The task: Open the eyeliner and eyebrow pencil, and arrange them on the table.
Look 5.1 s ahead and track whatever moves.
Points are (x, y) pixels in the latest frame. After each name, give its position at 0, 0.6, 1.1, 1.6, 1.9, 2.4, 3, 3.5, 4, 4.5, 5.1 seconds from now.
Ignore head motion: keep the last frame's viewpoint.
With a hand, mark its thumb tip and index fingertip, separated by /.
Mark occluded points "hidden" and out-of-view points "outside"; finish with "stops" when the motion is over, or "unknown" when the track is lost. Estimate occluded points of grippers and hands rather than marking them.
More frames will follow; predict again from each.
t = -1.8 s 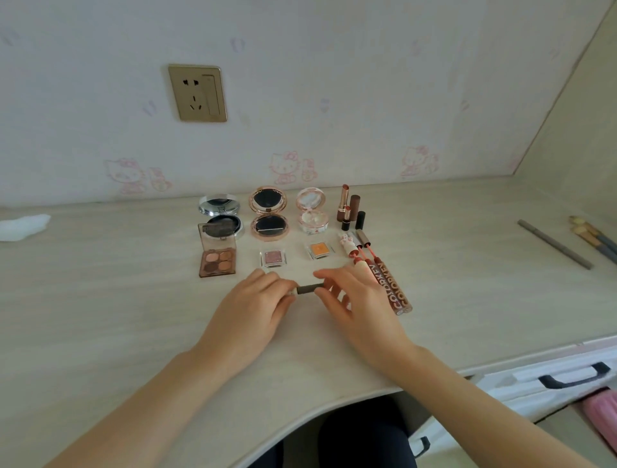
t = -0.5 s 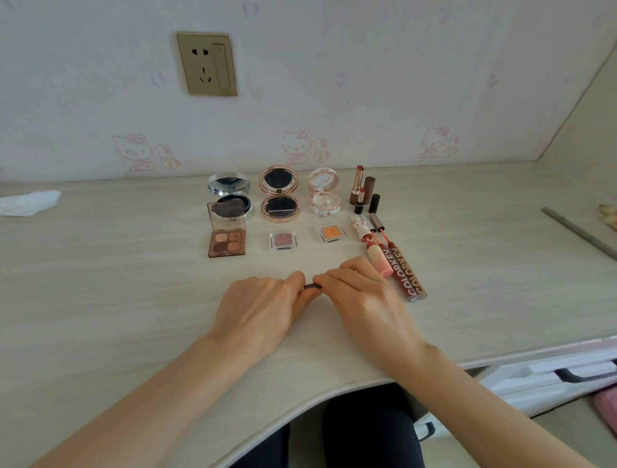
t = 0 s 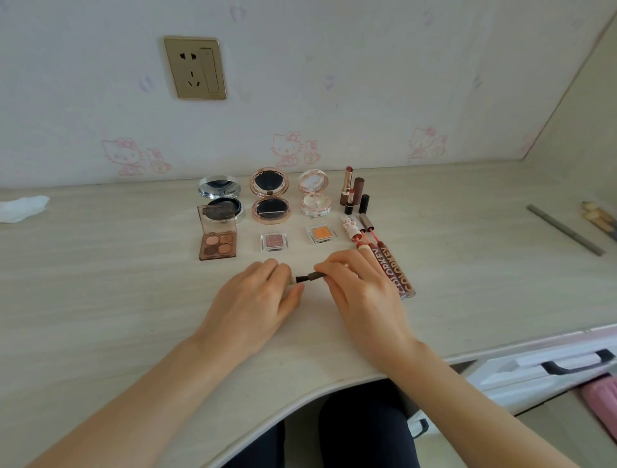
white liquid eyeliner pen: (290, 282) (301, 256) (376, 262) (435, 268) (438, 272) (414, 239) (397, 232) (389, 230) (395, 244) stops
dark eyeliner cap: (316, 275) (379, 262) (428, 254) (457, 251) (456, 259) (439, 252) hidden hidden hidden (396, 239) (396, 239)
left hand: (300, 282)/(282, 289) (303, 267)/(305, 259) (401, 291)/(400, 253) (458, 290)/(438, 250) (461, 287)/(439, 260) (447, 271)/(436, 261) (418, 254)/(409, 251) (413, 256)/(403, 255) (439, 246)/(439, 239) (512, 229)/(517, 219) (539, 218)/(544, 206)
right hand: (334, 275)/(324, 266) (383, 269)/(381, 253) (445, 264)/(432, 261) (460, 253)/(449, 246) (458, 260)/(448, 253) (452, 255)/(436, 247) (412, 240)/(402, 233) (409, 242)/(398, 235) (458, 245)/(446, 232) (575, 253)/(568, 238) (601, 250)/(590, 241)

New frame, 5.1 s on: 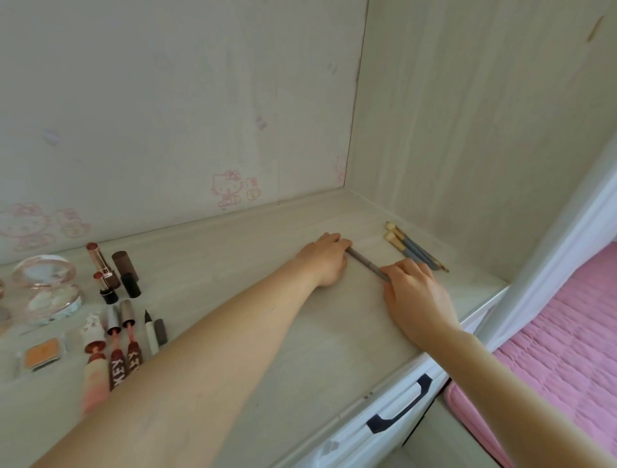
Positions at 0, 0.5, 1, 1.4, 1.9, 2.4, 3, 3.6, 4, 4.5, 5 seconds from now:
gray eyebrow pencil: (366, 262) (341, 282) (281, 306) (158, 324) outside outside outside outside outside outside outside
gray eyebrow pencil cap: hidden hidden hidden hidden hidden hidden outside outside outside outside (4, 433)
left hand: (342, 253)/(348, 237) (312, 271)/(313, 273) (253, 301)/(253, 300) (126, 300)/(123, 295) (1, 302)/(10, 281) outside outside outside outside outside outside
right hand: (389, 278)/(383, 268) (379, 284)/(371, 281) (337, 308)/(331, 305) (241, 326)/(232, 321) (90, 369)/(66, 369) (39, 339)/(38, 312) outside outside outside outside (1, 442)/(3, 421)

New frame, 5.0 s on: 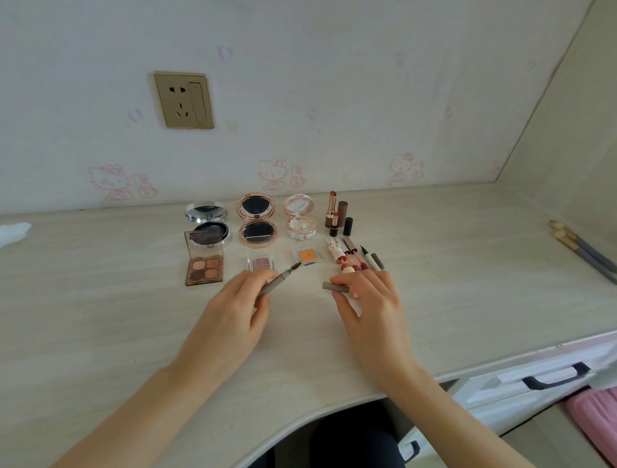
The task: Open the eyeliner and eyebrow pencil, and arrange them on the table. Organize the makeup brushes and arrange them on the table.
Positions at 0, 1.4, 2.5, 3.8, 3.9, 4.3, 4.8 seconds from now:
gray eyebrow pencil: (273, 284) (418, 292) (423, 294) (395, 277) (395, 277) (385, 270) (385, 270)
gray eyebrow pencil cap: (335, 287) (437, 286) (445, 294) hidden hidden hidden (394, 277)
left hand: (265, 300)/(277, 276) (440, 300)/(432, 274) (443, 325)/(439, 301) (423, 295)/(410, 277) (424, 295)/(411, 275) (433, 282)/(427, 271) (506, 277)/(503, 265)
right hand: (333, 291)/(333, 280) (439, 287)/(439, 280) (455, 301)/(444, 285) (415, 278)/(400, 271) (416, 279)/(400, 271) (446, 280)/(435, 264) (545, 282)/(541, 262)

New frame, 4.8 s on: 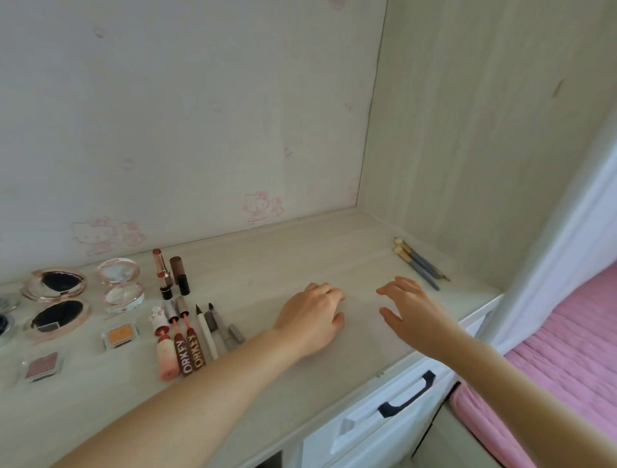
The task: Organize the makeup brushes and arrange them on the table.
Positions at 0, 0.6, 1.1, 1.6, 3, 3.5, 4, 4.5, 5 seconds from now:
bunch of three blue-and-gold makeup brushes: (416, 267) (416, 267) (417, 270) (390, 270) (403, 266) (426, 260) (401, 270) (349, 269) (221, 300)
bunch of two slim blue-and-gold makeup brushes: (428, 263) (428, 263) (426, 259) (432, 259) (443, 255) (447, 259) (445, 265) (411, 267) (309, 291)
left hand: (341, 309)/(343, 295) (422, 275)/(420, 255) (423, 270)/(414, 264) (382, 262)/(378, 257) (402, 251)/(393, 251) (425, 251)/(410, 247) (404, 262)/(395, 259) (356, 264)/(357, 274) (233, 306)/(246, 311)
right hand: (378, 305)/(375, 285) (443, 263)/(439, 258) (433, 257)/(432, 260) (436, 263)/(441, 265) (438, 254)/(442, 266) (445, 264)/(444, 272) (443, 265)/(439, 273) (410, 261)/(400, 270) (310, 285)/(295, 291)

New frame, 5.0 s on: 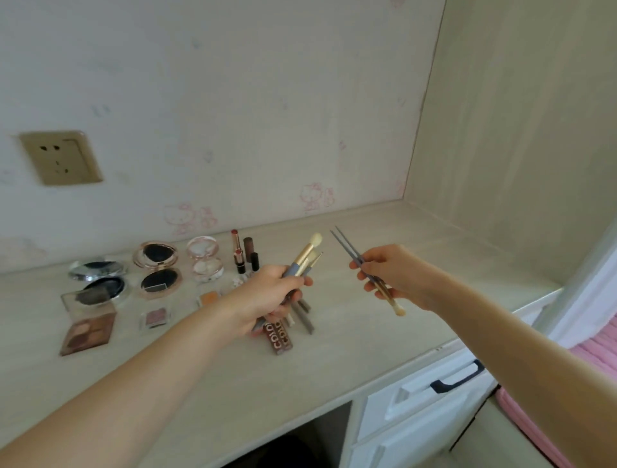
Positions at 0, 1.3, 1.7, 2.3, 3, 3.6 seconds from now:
bunch of three blue-and-gold makeup brushes: (291, 274) (141, 386) (133, 393) (137, 394) (130, 396) (149, 384)
bunch of two slim blue-and-gold makeup brushes: (367, 270) (218, 320) (203, 321) (148, 340) (135, 363) (150, 355)
left hand: (300, 280)/(311, 286) (141, 397)/(155, 351) (124, 441)/(144, 381) (102, 430)/(115, 369) (108, 411)/(103, 353) (145, 390)/(140, 342)
right hand: (367, 266)/(353, 271) (219, 320)/(205, 329) (203, 321)/(191, 329) (150, 336)/(136, 337) (139, 362)/(131, 356) (162, 365)/(165, 326)

